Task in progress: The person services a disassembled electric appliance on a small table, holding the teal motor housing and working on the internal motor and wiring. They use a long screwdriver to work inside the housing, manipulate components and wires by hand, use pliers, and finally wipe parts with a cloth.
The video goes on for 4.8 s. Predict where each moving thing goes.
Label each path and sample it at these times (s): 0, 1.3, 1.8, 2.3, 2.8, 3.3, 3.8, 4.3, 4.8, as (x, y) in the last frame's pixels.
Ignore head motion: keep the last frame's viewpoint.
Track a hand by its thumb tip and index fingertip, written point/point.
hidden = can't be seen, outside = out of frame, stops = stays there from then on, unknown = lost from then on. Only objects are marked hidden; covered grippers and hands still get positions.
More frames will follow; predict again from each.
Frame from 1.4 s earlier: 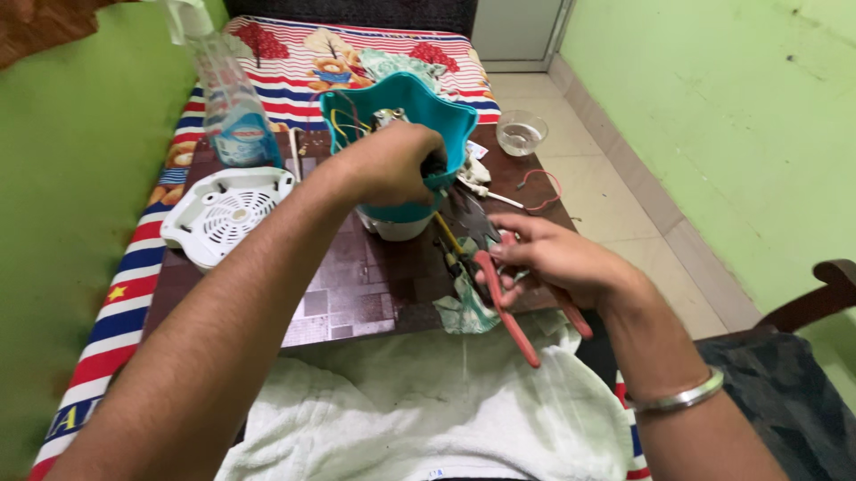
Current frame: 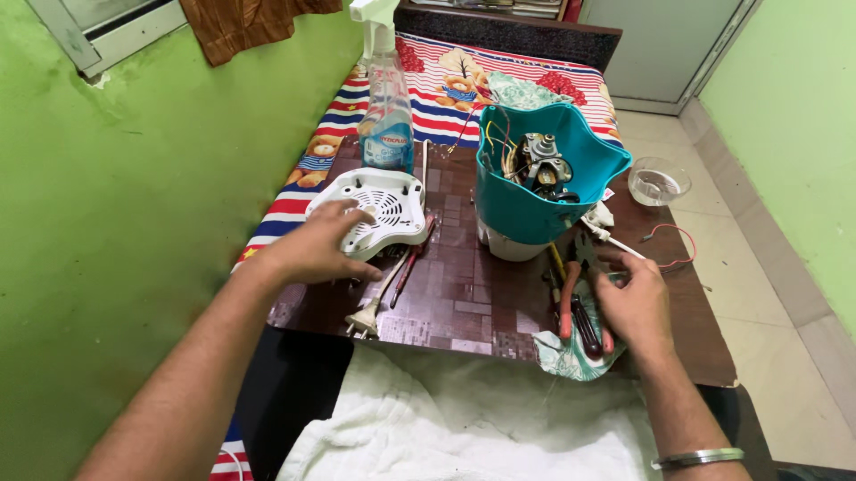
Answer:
white vented base cover: (370, 211) (380, 186) (379, 187) (384, 215) stops
small white knob: hidden hidden hidden (475, 250) (521, 266) (511, 283) (514, 283) (531, 276) hidden
dirty white rag: (598, 216) (598, 216) (598, 216) (598, 216) (598, 216) (598, 216) (606, 232) (614, 248) (536, 271)
left hand: (373, 277)/(370, 218) (362, 201)/(351, 190) (360, 204)/(353, 195) (379, 257)/(372, 234) (517, 301)/(514, 272) (503, 280)/(501, 280) (517, 279)/(515, 271) (520, 277)/(528, 271) (515, 275)/(525, 266)
right hand: (596, 272)/(606, 252) (389, 238)/(363, 228) (368, 243)/(359, 235) (492, 247)/(485, 233) (537, 263)/(533, 256) (586, 279)/(598, 263) (577, 197)/(584, 194) (636, 246)/(643, 243) (534, 264)/(525, 253)

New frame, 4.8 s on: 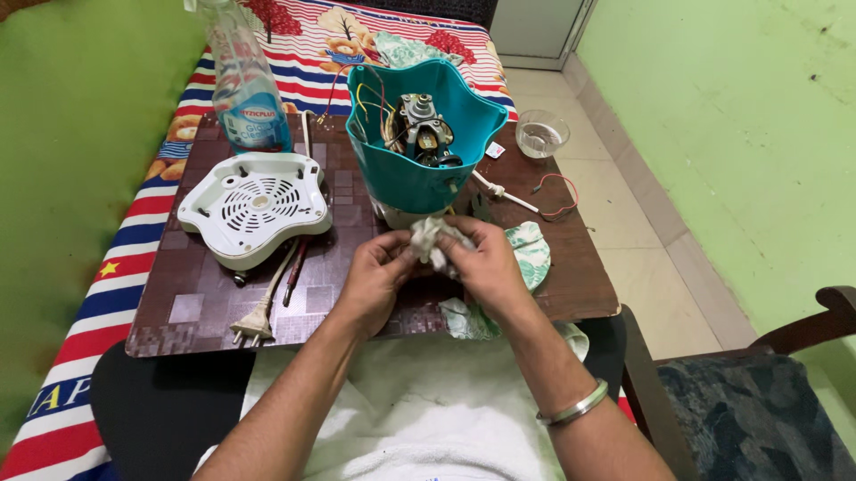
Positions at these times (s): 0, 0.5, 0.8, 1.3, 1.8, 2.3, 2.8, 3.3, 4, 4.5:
dirty white rag: (435, 240) (437, 235) (429, 239) (430, 238) (457, 239) (440, 244) (442, 244) (442, 241) (462, 230) (444, 242)
right hand: (434, 233)/(424, 223) (438, 230)/(430, 221) (432, 247)/(422, 219) (430, 241)/(426, 220) (469, 244)/(454, 222) (442, 244)/(435, 228) (431, 251)/(439, 228) (434, 239)/(442, 223) (472, 217)/(473, 203) (438, 240)/(445, 221)

